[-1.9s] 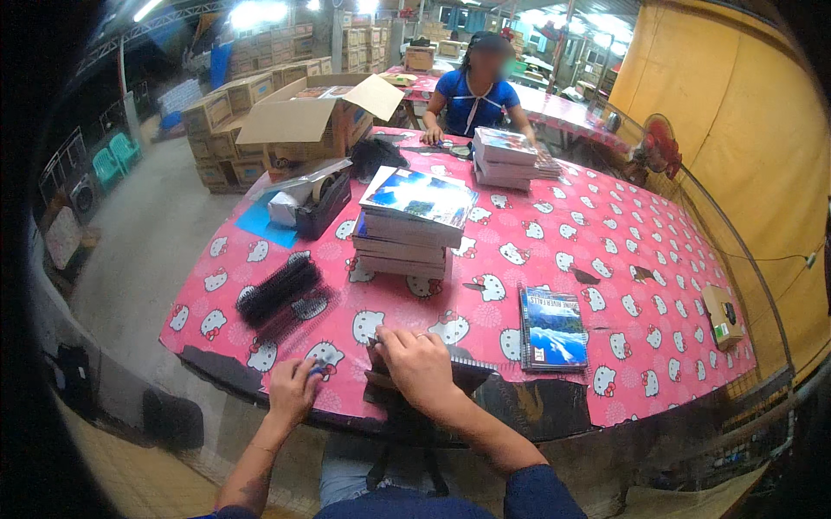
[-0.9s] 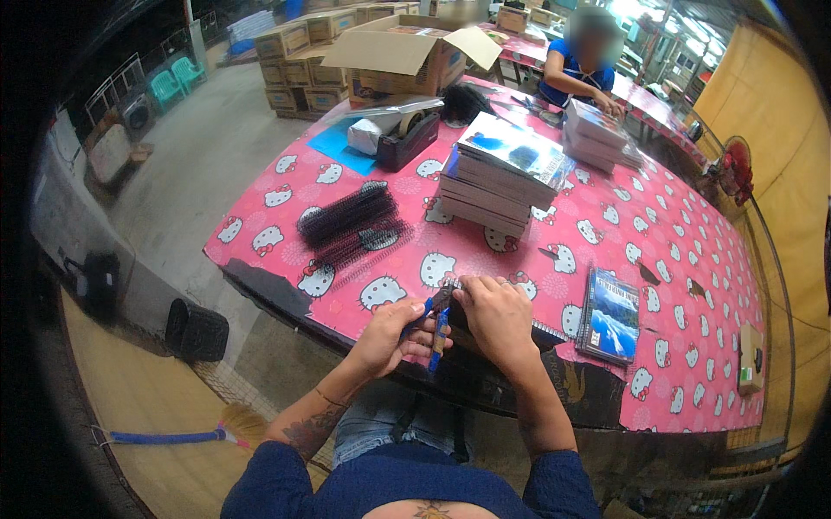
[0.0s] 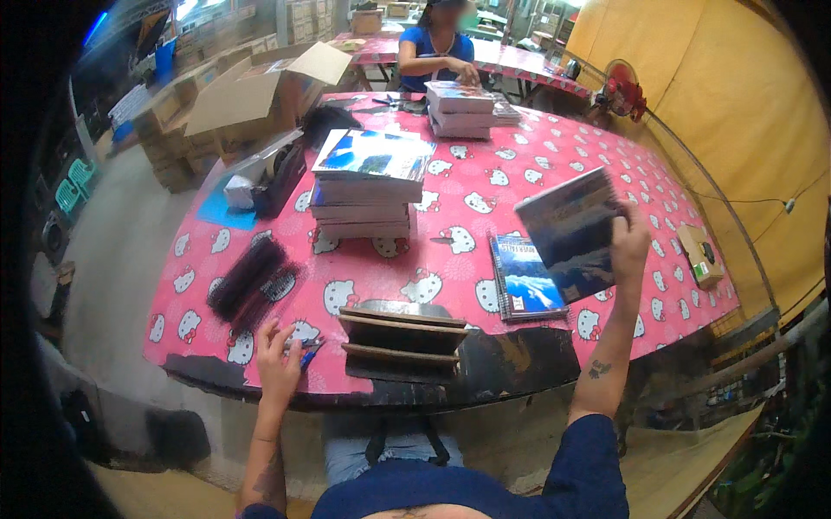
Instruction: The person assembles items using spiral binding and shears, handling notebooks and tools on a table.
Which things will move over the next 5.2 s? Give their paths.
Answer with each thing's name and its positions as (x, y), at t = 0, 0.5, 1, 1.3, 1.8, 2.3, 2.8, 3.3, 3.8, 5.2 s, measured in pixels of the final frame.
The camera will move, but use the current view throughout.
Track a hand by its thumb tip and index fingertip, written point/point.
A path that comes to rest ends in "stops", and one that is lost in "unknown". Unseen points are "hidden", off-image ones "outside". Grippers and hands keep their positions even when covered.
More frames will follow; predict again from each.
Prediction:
blue-handled pliers: (309, 354) (305, 353) (291, 360) stops
blue landscape-cover notebook: (574, 236) (528, 273) stops
blue landscape-cover notebook: (374, 156) (374, 156) (374, 156) (374, 156) (466, 244) (434, 305) (400, 325) (404, 324) (407, 323) (412, 324)
black spiral coil: hidden hidden hidden hidden hidden hidden hidden (270, 296) (293, 314) (298, 317)
left hand: (296, 343)/(291, 329) (283, 345)/(280, 329) (347, 204)/(354, 189) (356, 178)/(368, 166) (430, 226)/(450, 192) (412, 295)/(438, 270) (343, 322)/(331, 300) (276, 280)/(268, 272) (325, 314)/(319, 304) (343, 307)/(338, 295)
right hand: (608, 219)/(602, 203) (503, 282)/(492, 280) (495, 280)/(484, 261) (464, 309)/(458, 286) (480, 288)/(514, 249) (446, 329)/(460, 300) (435, 329)/(451, 293) (420, 331)/(433, 298) (362, 308)/(359, 297) (359, 311)/(360, 303)

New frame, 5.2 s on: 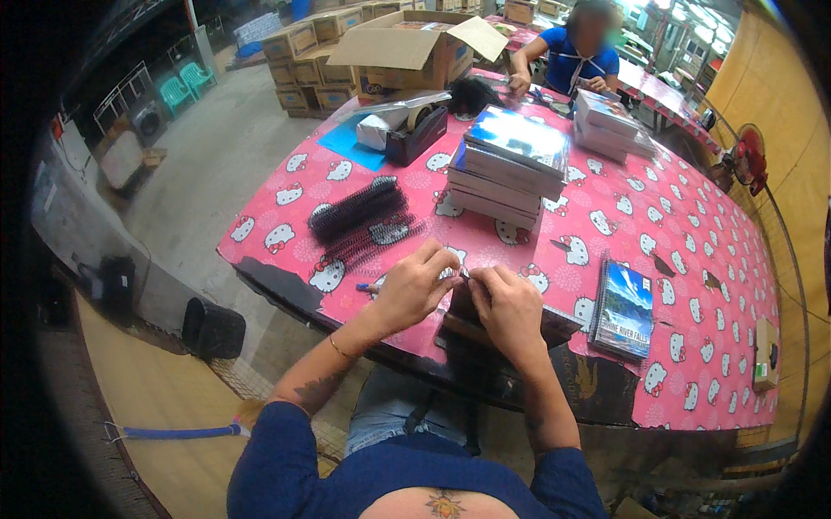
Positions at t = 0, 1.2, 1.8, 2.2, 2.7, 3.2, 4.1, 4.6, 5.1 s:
blue landscape-cover notebook: (517, 314) (518, 311) (508, 308) (502, 303) (506, 312) (500, 313) (488, 310) (480, 306) (480, 300)
black spiral coil: (409, 266) (419, 256) (441, 260) (443, 269) (464, 283) (472, 292) (476, 293) (482, 294) (492, 293)
left hand: (459, 274)/(457, 260) (472, 282)/(477, 257) (483, 329)/(479, 277) (487, 330)/(482, 268) (491, 337)/(486, 276) (487, 330)/(490, 279) (492, 364)/(501, 309) (496, 347)/(506, 290) (506, 370)/(521, 317)
right hand: (472, 283)/(476, 275) (488, 288)/(488, 277) (513, 298)/(512, 289) (504, 303)/(505, 291) (500, 308)/(508, 282) (522, 322)/(528, 308) (508, 321)/(521, 295) (505, 331)/(500, 314) (507, 331)/(502, 315)

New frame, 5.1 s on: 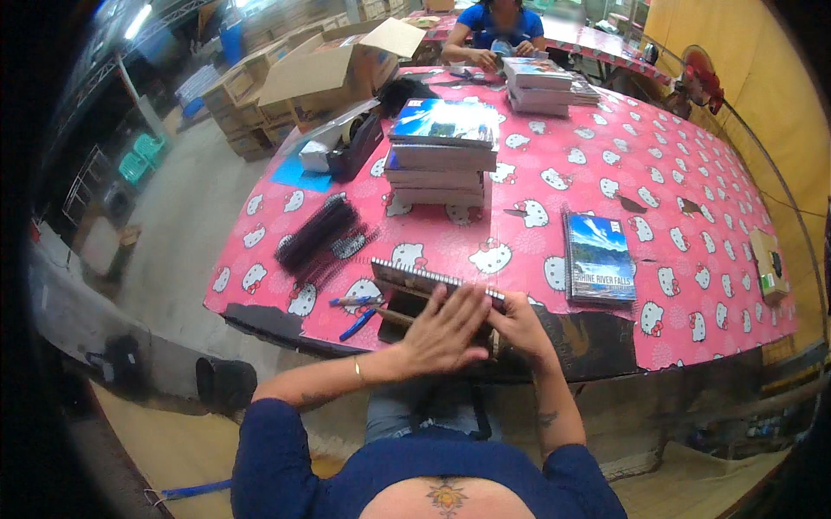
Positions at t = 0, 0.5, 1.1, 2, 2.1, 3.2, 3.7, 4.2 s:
blue-handled pliers: (360, 311) (360, 311) (362, 299) (370, 297) (368, 309) stops
blue landscape-cover notebook: (436, 285) (473, 285) (474, 286) (479, 278) (487, 248) (602, 257) stops
dark slotted wooden book holder: (426, 320) (444, 315) (460, 312) stops
black spiral coil: (436, 275) (475, 278) (462, 271) (476, 271) (514, 227) (563, 256) stops
left hand: (485, 348)/(483, 292) (454, 322)/(447, 292) (364, 310)/(360, 288) (378, 311)/(379, 291) (368, 317)/(367, 297) unknown
right hand: (478, 309)/(469, 295) (480, 331)/(489, 311) (424, 278)/(420, 255) (471, 274)/(474, 260) (531, 247)/(536, 231) unknown

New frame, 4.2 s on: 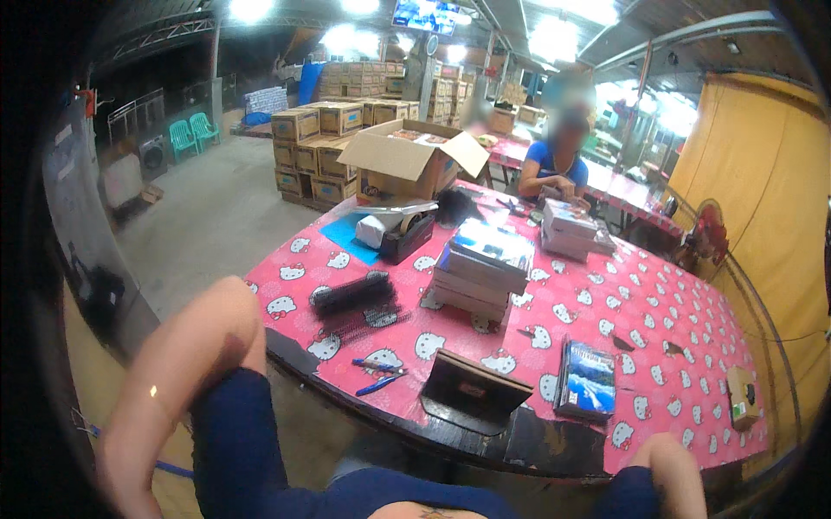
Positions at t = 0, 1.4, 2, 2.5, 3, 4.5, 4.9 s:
blue landscape-cover notebook: (492, 247) (492, 247) (511, 248) (537, 369) (492, 383) (502, 393) (502, 392)
right hand: outside (554, 358)/(545, 347) (510, 390)/(554, 356) (539, 401)/(555, 383) (512, 402)/(532, 382) (458, 364)/(461, 357) (455, 367)/(459, 359)

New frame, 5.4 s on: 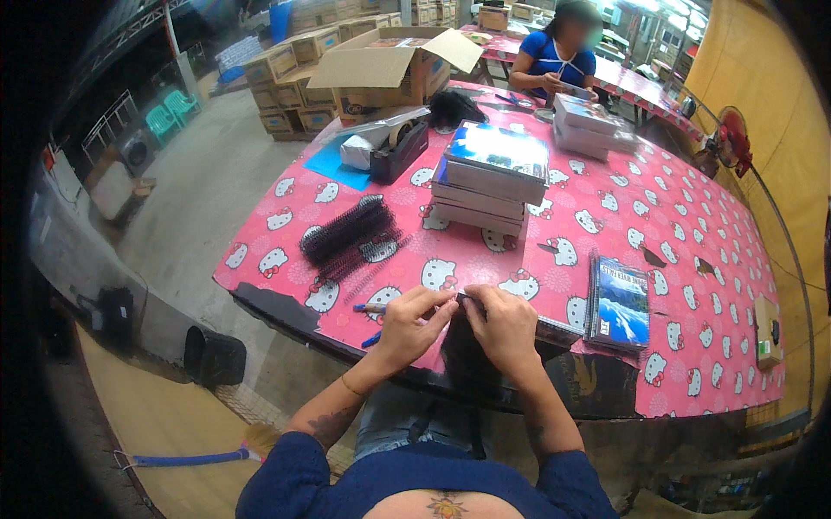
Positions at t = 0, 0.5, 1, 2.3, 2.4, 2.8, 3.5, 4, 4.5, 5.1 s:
blue landscape-cover notebook: (522, 328) (523, 325) (519, 325) (519, 324) (520, 324) (522, 327) (505, 319) (511, 322) (508, 328) (492, 327)
black spiral coil: (410, 296) (409, 289) (408, 285) (400, 281) (400, 281) (407, 281) (436, 280) (450, 285) (446, 290) (442, 295)
left hand: (452, 305)/(454, 294) (452, 297)/(448, 289) (459, 300)/(459, 287) (463, 302)/(460, 286) (462, 302)/(461, 286) (466, 304)/(468, 286) (482, 298)/(478, 266) (487, 353)/(479, 297) (488, 377)/(485, 321) (482, 340)/(457, 311)
right hand: (467, 301)/(472, 293) (466, 303)/(472, 296) (469, 304)/(473, 292) (475, 296)/(477, 291) (476, 297)/(479, 292) (479, 298)/(483, 289) (501, 310)/(501, 302) (500, 310)/(500, 299) (515, 327)/(513, 311) (502, 325)/(504, 315)

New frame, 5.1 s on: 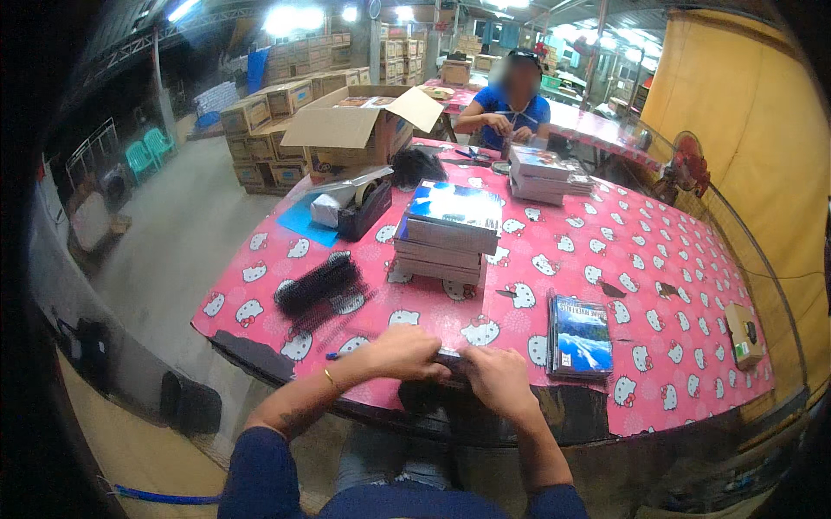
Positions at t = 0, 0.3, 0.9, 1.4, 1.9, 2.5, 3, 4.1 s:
black spiral coil: (409, 341) (414, 339) (416, 339) (417, 343) stops
left hand: (448, 380)/(424, 355) (442, 359)/(428, 342) (444, 363)/(438, 336) (452, 412)/(439, 363) (463, 378)/(448, 329) (455, 365)/(451, 338) (460, 420)/(451, 369) (480, 376)/(481, 340)
right hand: (466, 365)/(468, 356) (465, 366)/(466, 354) (459, 361)/(465, 358) (469, 364)/(470, 352) (468, 366)/(470, 355) (466, 366)/(473, 358) (476, 370)/(475, 355) (489, 376)/(494, 367)

